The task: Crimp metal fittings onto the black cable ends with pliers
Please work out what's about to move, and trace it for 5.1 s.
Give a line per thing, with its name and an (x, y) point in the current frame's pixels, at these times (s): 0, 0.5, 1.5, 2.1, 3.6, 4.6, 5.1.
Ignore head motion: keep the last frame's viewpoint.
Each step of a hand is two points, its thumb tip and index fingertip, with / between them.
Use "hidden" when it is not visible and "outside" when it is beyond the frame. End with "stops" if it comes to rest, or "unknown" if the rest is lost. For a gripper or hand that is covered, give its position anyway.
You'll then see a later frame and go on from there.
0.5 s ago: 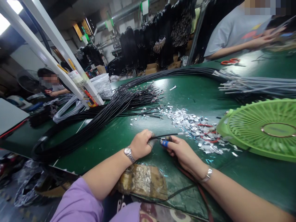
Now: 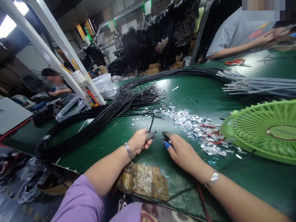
black cable: (151, 126) (155, 127) (156, 128) (157, 129) (159, 131) (159, 135) (157, 137)
left hand: (158, 132)/(152, 137) (161, 134)/(154, 140) (161, 134)/(154, 140) (161, 136)/(155, 140) (165, 138)/(156, 140) (165, 145)/(156, 144) (161, 150)/(156, 147)
right hand: (166, 142)/(161, 136) (168, 141)/(162, 141) (165, 141)/(161, 141) (166, 140)/(162, 143) (161, 138)/(161, 139) (164, 143)/(166, 147) (168, 138)/(166, 146)

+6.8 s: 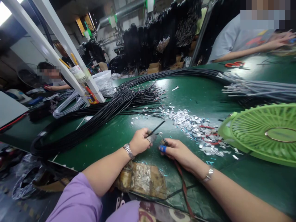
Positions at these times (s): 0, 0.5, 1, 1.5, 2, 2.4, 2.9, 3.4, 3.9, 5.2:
black cable: (155, 129) (157, 132) (160, 136) (160, 136) (161, 136) (161, 139) (162, 139) (158, 132) (159, 135) (152, 125)
small pliers with red strap: (166, 144) (174, 136) (176, 137) (176, 138) (177, 139) (175, 141) (177, 137) (172, 139) (170, 140) (165, 139)
left hand: (159, 137)/(153, 138) (159, 137)/(154, 139) (158, 141)/(154, 142) (157, 141)/(154, 143) (157, 141)/(153, 144) (157, 143)/(155, 145) (160, 144)/(155, 146) (157, 138)/(152, 140) (157, 139)/(152, 141) (159, 133)/(152, 138)
right hand: (157, 146)/(161, 149) (164, 134)/(164, 138) (161, 139)/(165, 136) (161, 139)/(166, 135) (166, 138)/(168, 138) (166, 142)/(165, 139) (170, 138)/(167, 135) (169, 141)/(166, 138) (168, 141)/(163, 141) (159, 140)/(164, 148)

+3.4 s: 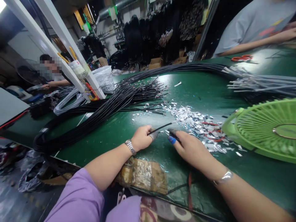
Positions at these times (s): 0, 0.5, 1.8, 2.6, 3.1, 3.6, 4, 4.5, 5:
black cable: (159, 128) (160, 131) (153, 121) (162, 139) (163, 134) (158, 125) (161, 130) (159, 129) (161, 133)
small pliers with red strap: (174, 136) (172, 137) (166, 136) (174, 133) (179, 129) (177, 131) (174, 134) (175, 134) (176, 131)
left hand: (158, 134)/(153, 136) (158, 135)/(154, 137) (160, 129)/(154, 134) (163, 144)/(157, 145) (161, 139)/(157, 141) (164, 134)/(156, 137) (164, 136)/(156, 140) (161, 139)/(155, 142) (157, 137)/(153, 141)
right hand: (171, 137)/(167, 135) (169, 137)/(165, 138) (160, 137)/(165, 144) (166, 139)/(168, 137) (168, 133)/(171, 131) (169, 134)/(169, 134) (163, 135)/(167, 140) (165, 134)/(167, 138) (165, 134)/(168, 136)

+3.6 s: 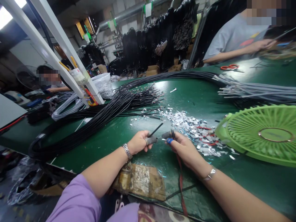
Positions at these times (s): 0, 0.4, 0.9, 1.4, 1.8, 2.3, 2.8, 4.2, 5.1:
black cable: (155, 130) (158, 135) (156, 134) (158, 138) (165, 147) (157, 144) (155, 133) (162, 139) (152, 129)
small pliers with red strap: (173, 136) (170, 139) (171, 139) (172, 136) (173, 137) (172, 140) (173, 135) (169, 145) (166, 138)
left hand: (161, 139)/(153, 141) (161, 141)/(154, 145) (158, 144)/(153, 147) (154, 142)/(151, 145) (149, 143)/(151, 143) (158, 148)/(154, 150) (154, 138)/(150, 142) (151, 143)/(151, 143) (157, 136)/(155, 142)
right hand: (165, 139)/(166, 138) (160, 139)/(164, 145) (162, 139)/(164, 143) (162, 138)/(165, 141) (161, 137)/(166, 142) (161, 140)/(167, 145) (167, 137)/(167, 141) (161, 145)/(167, 150) (166, 139)/(165, 141)

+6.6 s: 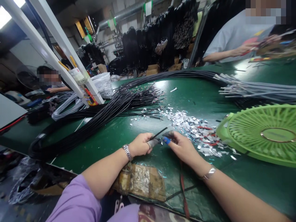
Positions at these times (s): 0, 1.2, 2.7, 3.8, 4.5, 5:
black cable: (157, 134) (156, 135) (158, 139) (158, 140) (157, 141) (157, 139)
small pliers with red strap: (172, 139) (165, 142) (168, 142) (170, 138) stops
left hand: (160, 142)/(156, 146) (154, 140)/(153, 145) (156, 145)/(153, 149) (158, 147)/(154, 150) (158, 146)/(153, 150) (158, 144)/(152, 148)
right hand: (163, 138)/(165, 140) (162, 143)/(165, 147) (155, 144)/(159, 144) (161, 138)/(164, 144) (158, 143)/(163, 146) (161, 140)/(161, 142)

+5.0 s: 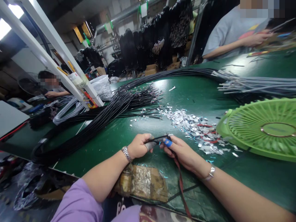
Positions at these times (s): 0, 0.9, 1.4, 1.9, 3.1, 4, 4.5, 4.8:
small pliers with red strap: (169, 138) (167, 143) (166, 142) (172, 137) (177, 132) (190, 130) (173, 139) (172, 140)
right hand: (160, 140)/(160, 142) (167, 144)/(165, 144) (163, 143)/(166, 144) (161, 142)/(166, 144) (168, 131)/(172, 134) (173, 130)/(178, 133) (160, 144)/(166, 145) (160, 141)/(167, 144)

